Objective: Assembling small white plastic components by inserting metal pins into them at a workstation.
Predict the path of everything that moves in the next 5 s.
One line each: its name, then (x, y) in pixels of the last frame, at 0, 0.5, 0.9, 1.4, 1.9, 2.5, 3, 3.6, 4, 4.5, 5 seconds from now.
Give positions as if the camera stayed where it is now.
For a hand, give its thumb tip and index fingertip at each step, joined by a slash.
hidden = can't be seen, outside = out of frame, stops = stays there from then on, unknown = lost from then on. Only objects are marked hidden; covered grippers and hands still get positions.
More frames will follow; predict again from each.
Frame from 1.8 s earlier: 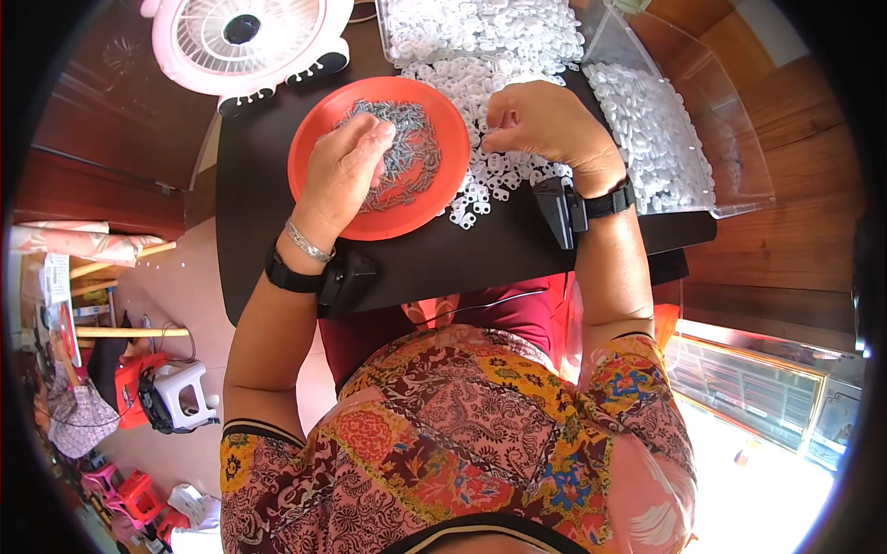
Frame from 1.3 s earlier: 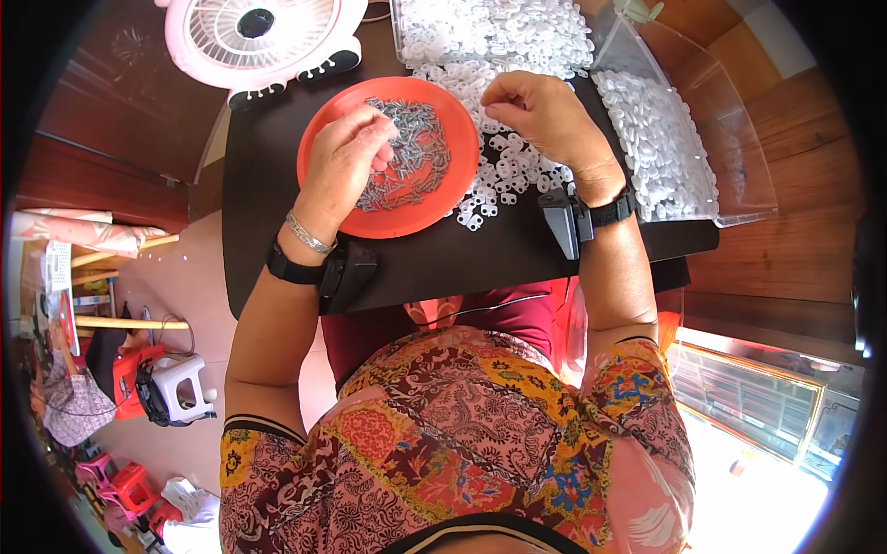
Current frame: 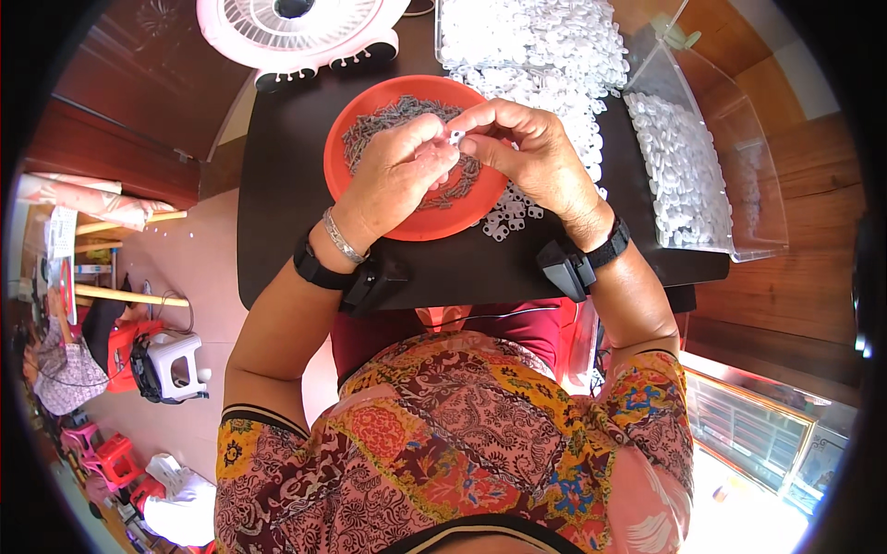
small white plastic plate with holes: (455, 137) (451, 131) (440, 127) (420, 119) (424, 122) (446, 142) (440, 137) (430, 127) (439, 132) (458, 155) (411, 107)
left hand: (451, 149)/(439, 157) (454, 143)/(462, 153) (440, 130)/(444, 149) (418, 122)/(418, 142) (421, 126)/(419, 149) (441, 145)/(441, 155) (435, 140)/(440, 160) (419, 128)/(429, 144) (429, 134)/(439, 150) (453, 164)/(448, 165) (411, 111)/(418, 128)
right hand: (463, 148)/(452, 132) (459, 137)/(458, 127) (455, 144)/(457, 135) (450, 190)/(453, 182) (453, 173)/(452, 166) (459, 150)/(453, 140) (457, 151)/(461, 138) (461, 133)/(466, 136) (452, 133)/(459, 149) (454, 134)/(460, 154) (474, 173)/(474, 158)

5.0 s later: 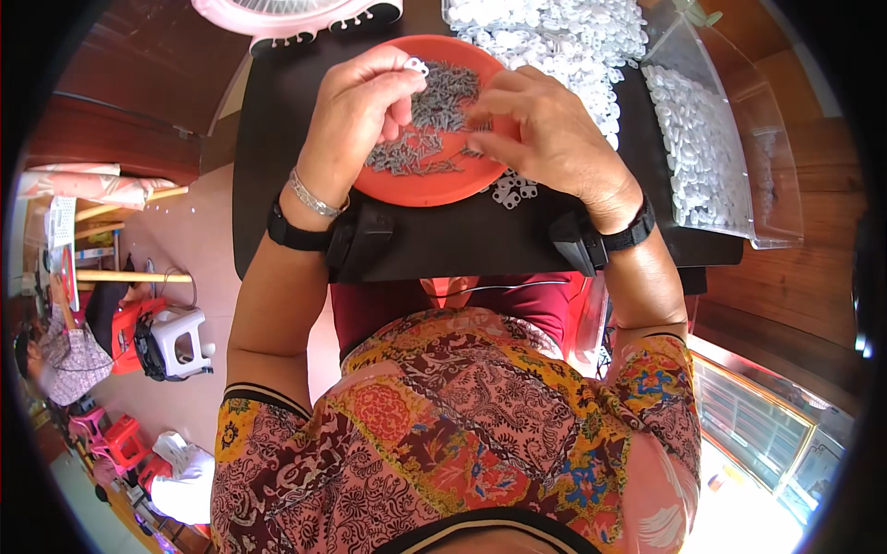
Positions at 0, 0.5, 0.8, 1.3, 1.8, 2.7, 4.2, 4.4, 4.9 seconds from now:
small white plastic plate with holes: (416, 66) (422, 68) (424, 72) (451, 96) (450, 96) (449, 96) (426, 83) (428, 86) (433, 90)
thin metal pin: hidden hidden (455, 94) (470, 85) (461, 93) (460, 93) hidden hidden hidden
left hand: (416, 71)/(423, 88) (419, 72)/(431, 83) (419, 73)/(430, 83) (445, 99)/(452, 118) (448, 98)/(447, 124) (448, 98)/(448, 122) (421, 86)/(422, 112) (425, 91)/(427, 116) (427, 93)/(428, 118)
right hand: (484, 138)/(484, 121) (456, 120)/(457, 114) (467, 96)/(461, 100) (482, 80)/(474, 86) (473, 90)/(461, 93) (469, 86)/(465, 92) (526, 90)/(525, 73) (527, 89)/(527, 77) (525, 75)/(528, 75)

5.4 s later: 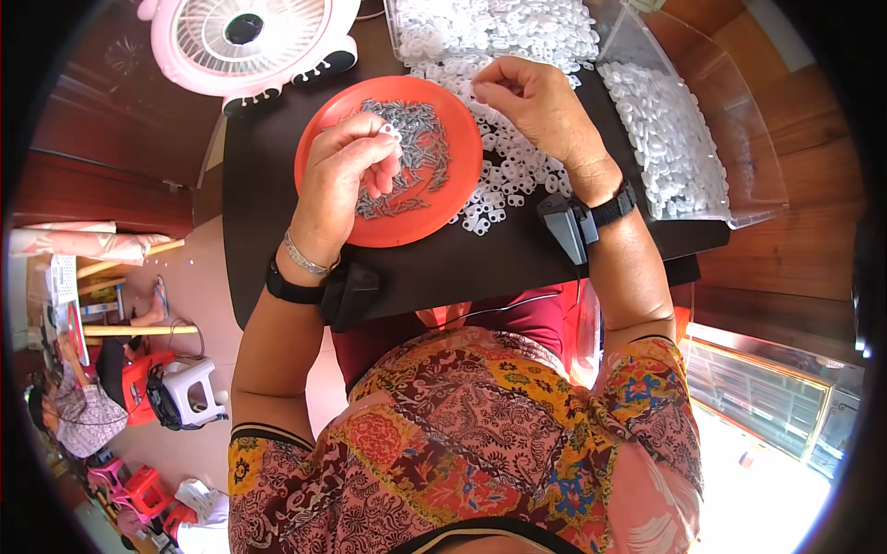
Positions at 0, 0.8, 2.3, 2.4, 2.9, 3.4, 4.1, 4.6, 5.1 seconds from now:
small white plastic plate with holes: (389, 133) (387, 131) (401, 138) (395, 135) (396, 132) (403, 141) (404, 137) (412, 142) (415, 151)
small white plastic cap piece: hidden (477, 82) (415, 139) (415, 136) (427, 120) (422, 128) (413, 131) (416, 139) (415, 147)
left hand: (384, 133)/(389, 160) (380, 136)/(387, 156) (391, 140)/(410, 154) (387, 139)/(408, 155) (393, 137)/(399, 155) (402, 149)/(402, 167) (404, 146)/(409, 164) (403, 134)/(424, 148) (395, 132)/(428, 143)
right hand: (482, 86)/(481, 84) (479, 91)/(481, 81) (429, 134)/(423, 124) (427, 138)/(423, 126) (439, 125)/(430, 108) (434, 131)/(424, 119) (423, 149)/(414, 128) (423, 156)/(416, 126) (419, 166)/(408, 128)

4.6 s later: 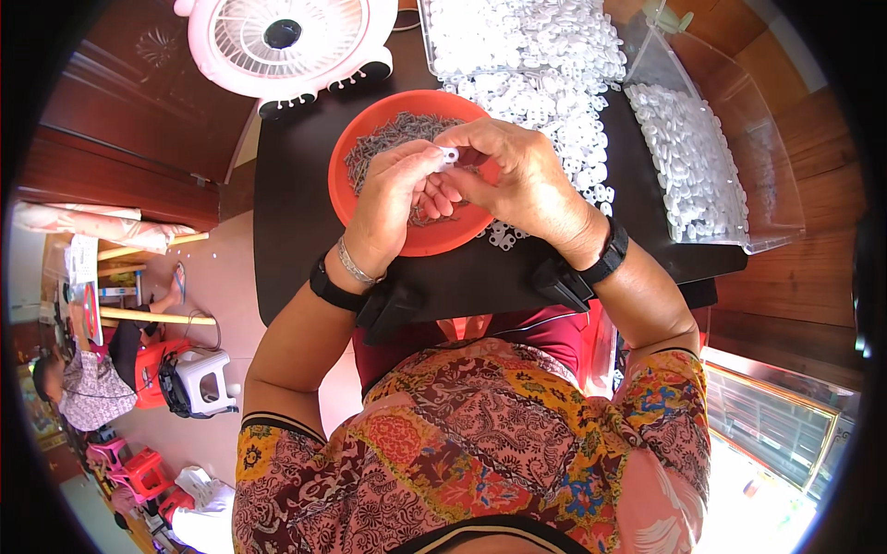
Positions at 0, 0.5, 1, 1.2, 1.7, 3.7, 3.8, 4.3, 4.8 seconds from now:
small white plastic plate with holes: (445, 157) (447, 165) (453, 187) (455, 196) (452, 190) hidden hidden hidden hidden
small white plastic cap piece: (449, 154) (448, 161) (450, 180) (451, 188) (452, 186) hidden hidden hidden hidden
left hand: (437, 148)/(456, 163) (429, 146)/(460, 159) (426, 141)/(457, 152) (388, 128)/(417, 138) (393, 128)/(420, 140) (438, 157)/(445, 185) (427, 160)/(442, 180) (431, 145)/(445, 155) (413, 143)/(431, 162)
right hand: (455, 171)/(449, 142) (450, 180)/(442, 143) (439, 165)/(430, 132) (461, 157)/(457, 146) (463, 196)/(452, 182) (453, 182)/(457, 169) (446, 182)/(446, 169) (589, 74)/(595, 49) (531, 145)/(528, 139)

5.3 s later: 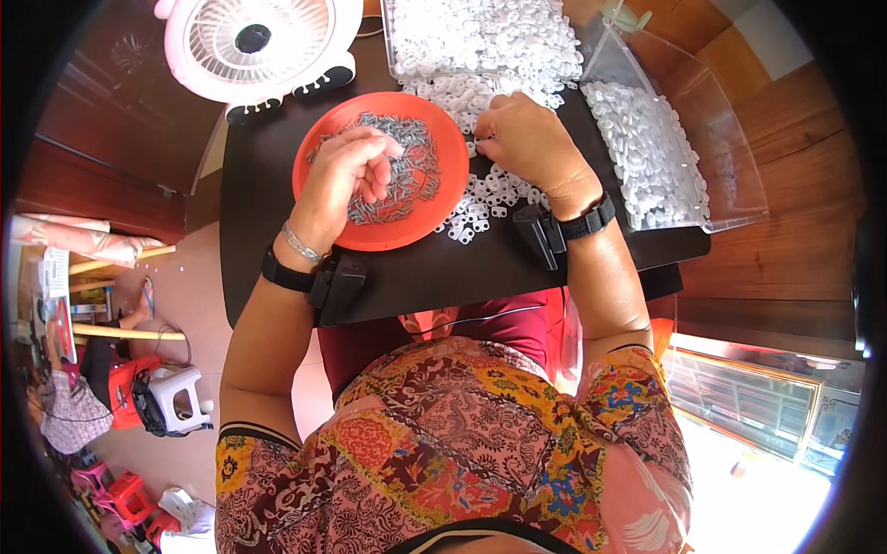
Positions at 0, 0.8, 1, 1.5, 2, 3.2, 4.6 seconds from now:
small white plastic plate with holes: hidden hidden hidden (406, 155) (381, 140) (400, 149) (388, 141)
left hand: (374, 137)/(394, 154) (379, 138)/(398, 155) (380, 142)/(402, 155) (405, 160)/(404, 177) (380, 143)/(380, 163) (399, 153)/(405, 172) (385, 143)/(390, 163)
right hand: (490, 136)/(486, 135) (486, 143)/(487, 137) (468, 123)/(468, 113) (422, 155)/(417, 138) (415, 194)/(421, 182) (417, 137)/(410, 144) (492, 94)/(498, 95)

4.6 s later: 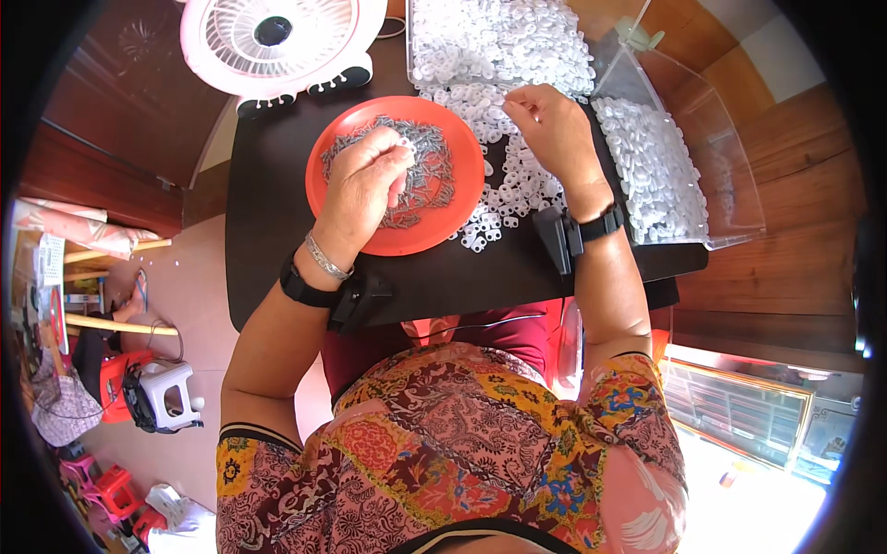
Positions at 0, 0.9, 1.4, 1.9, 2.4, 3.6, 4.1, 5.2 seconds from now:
small white plastic plate with holes: (407, 145) (405, 145) (407, 148) (419, 151) (406, 144) (411, 150) (417, 160) (422, 157)
small white plastic cap piece: hidden (515, 130) (494, 113) (432, 144) (431, 152) (433, 143) (433, 143) (429, 152)
left hand: (405, 148)/(408, 168) (402, 146)/(407, 172) (404, 148)/(408, 171) (413, 151)/(434, 162) (400, 144)/(417, 157) (406, 151)/(421, 167) (414, 163)/(415, 180) (418, 163)/(428, 176)
right hand: (509, 106)/(514, 106) (510, 135)/(508, 119) (501, 116)/(493, 105) (445, 151)/(421, 130) (442, 158)/(438, 145) (444, 144)/(433, 134) (446, 142)/(433, 132) (427, 181)/(421, 144)

